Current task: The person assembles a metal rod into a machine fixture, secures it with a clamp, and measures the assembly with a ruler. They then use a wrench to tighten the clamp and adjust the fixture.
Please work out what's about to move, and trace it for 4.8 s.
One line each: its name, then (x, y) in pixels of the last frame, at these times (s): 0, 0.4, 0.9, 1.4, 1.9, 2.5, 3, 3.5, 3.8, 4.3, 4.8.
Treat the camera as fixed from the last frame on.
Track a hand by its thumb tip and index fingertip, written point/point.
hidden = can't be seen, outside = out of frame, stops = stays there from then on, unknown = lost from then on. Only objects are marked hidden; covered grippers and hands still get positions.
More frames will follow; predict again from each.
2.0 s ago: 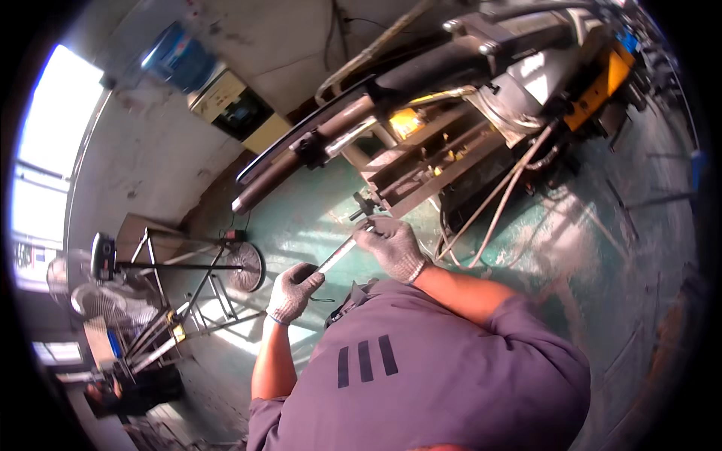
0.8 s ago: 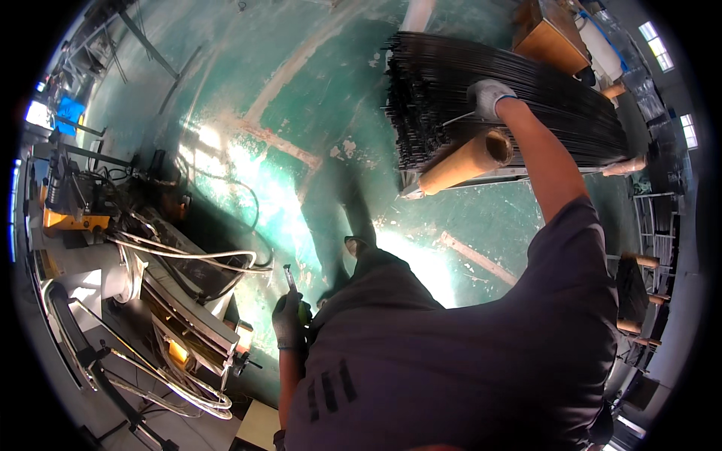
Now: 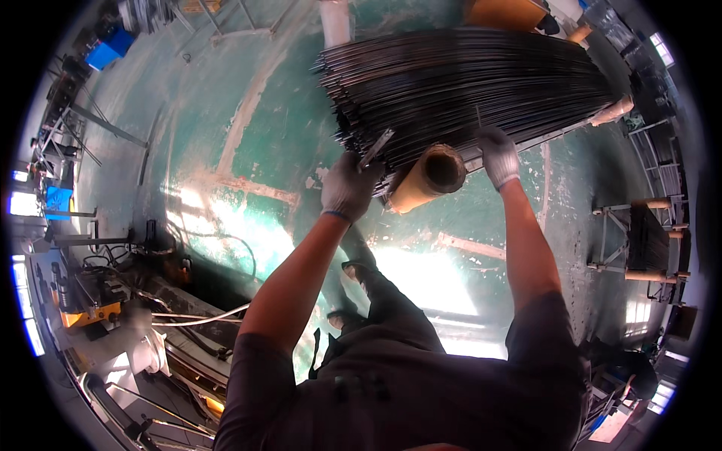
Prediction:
green and black tape measure: (368, 161) (432, 129) hidden hidden hidden hidden hidden hidden hidden hidden hidden
metal hex key: (478, 117) (479, 233) (367, 320) (221, 398) outside outside outside stops
left hand: (376, 166)/(363, 165) (375, 172)/(365, 158) (272, 364)/(271, 359) outside outside outside stops
right hand: (483, 139)/(477, 133) (464, 253)/(465, 241) (352, 250)/(354, 249) (223, 399)/(219, 393) outside outside outside outside outside outside outside

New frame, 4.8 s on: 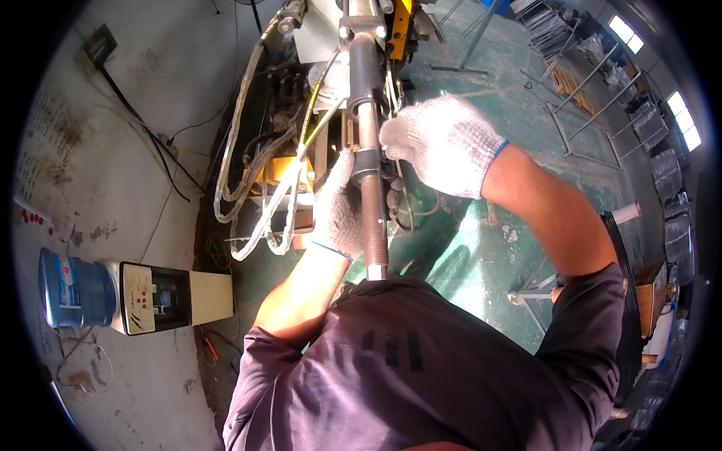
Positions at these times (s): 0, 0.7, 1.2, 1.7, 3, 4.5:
metal hex key: (385, 150) (390, 149) (398, 141) (404, 155) (386, 145) (385, 144)
right hand: (410, 148)/(402, 146) (404, 152)/(414, 150) (437, 146)/(424, 145) (430, 185)/(439, 181) (415, 149)/(419, 143) (416, 136)/(404, 132)

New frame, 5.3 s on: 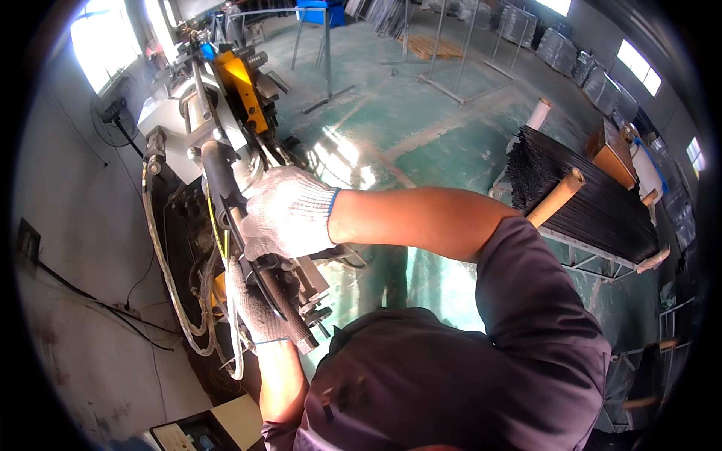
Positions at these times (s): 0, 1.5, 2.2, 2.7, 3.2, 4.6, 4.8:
right hand: (260, 247)/(267, 235) (276, 237)/(285, 227) (272, 225)/(274, 209) (270, 229)/(266, 218) (274, 214)/(262, 218) (289, 224)/(297, 224) (275, 229)/(298, 217)

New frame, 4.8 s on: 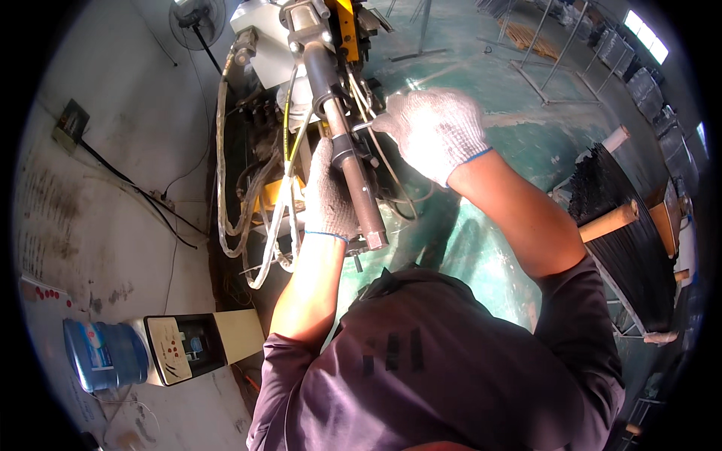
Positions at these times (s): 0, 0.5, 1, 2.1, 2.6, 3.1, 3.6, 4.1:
green and black tape measure: hidden hidden hidden (630, 187) (610, 140) (589, 104) (568, 75) (470, 5)
metal hex key: (362, 126) (364, 130) (365, 137) (566, 162) (630, 221) hidden hidden hidden
left hand: (322, 140)/(352, 140) (324, 143)/(349, 145) (317, 150)/(353, 151) (436, 192)/(437, 194) (514, 133)/(513, 137) (538, 122)/(536, 126) (517, 60)/(516, 67) (467, 20)/(468, 25)
right hand: (380, 123)/(402, 123) (391, 133)/(403, 134) (385, 136)/(406, 132) (565, 168)/(565, 173) (618, 209)/(618, 216) (621, 232)/(628, 243) (570, 97)/(572, 99) (468, 23)/(466, 23)

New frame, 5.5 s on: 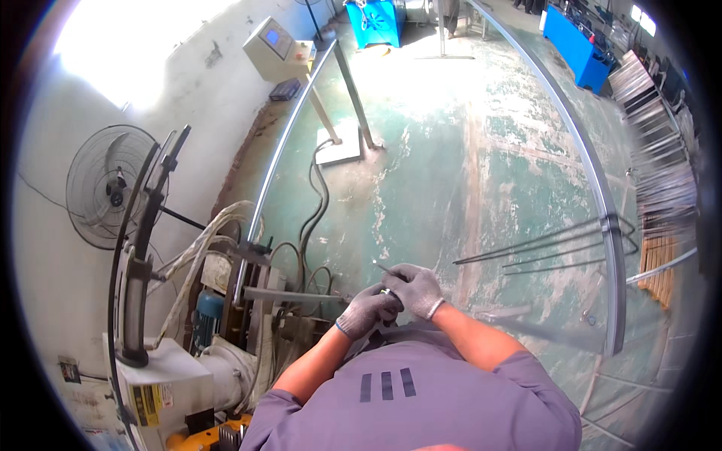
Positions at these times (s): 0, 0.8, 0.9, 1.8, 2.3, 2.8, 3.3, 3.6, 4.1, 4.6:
green and black tape measure: (387, 295) (369, 90) (373, 79) (355, 29) (339, 36) (308, 35) (269, 50) (252, 67) (224, 96) (208, 124)
metal hex key: (381, 267) (413, 105) (414, 96) (375, 35) (352, 32) (313, 37) (272, 56) (252, 71) hidden hidden
left hand: (392, 303)/(399, 301) (381, 118)/(385, 119) (383, 107)/(386, 107) (364, 43)/(365, 47) (346, 51)/(345, 52) (317, 46)/(317, 47) (276, 56)/(276, 60) (257, 75)/(258, 78) (225, 113)/(227, 112) (216, 146)/(220, 150)
right hand: (387, 276)/(388, 275) (413, 110)/(409, 113) (414, 100)/(411, 103) (376, 34)/(377, 39) (355, 31)/(354, 34) (313, 35)/(313, 38) (273, 53)/(271, 56) (251, 69)/(252, 71) (232, 100)/(225, 109) (220, 128)/(216, 140)

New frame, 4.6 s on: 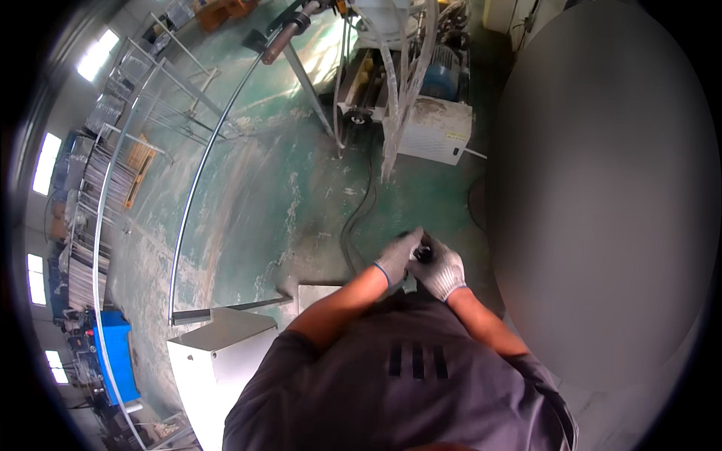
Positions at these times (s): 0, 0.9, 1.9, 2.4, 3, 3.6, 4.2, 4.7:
green and black tape measure: (422, 253) outside hidden hidden hidden hidden hidden hidden
left hand: (418, 228)/(424, 236) (258, 99)/(278, 102) (265, 37)/(287, 50) (281, 30)/(301, 43) stops
right hand: (408, 263)/(420, 240) (370, 3)/outside outside (323, 36)/(323, 34) (321, 40)/(318, 36) (325, 38)/(326, 47) (317, 38)/(317, 44) (311, 40)/(311, 51)

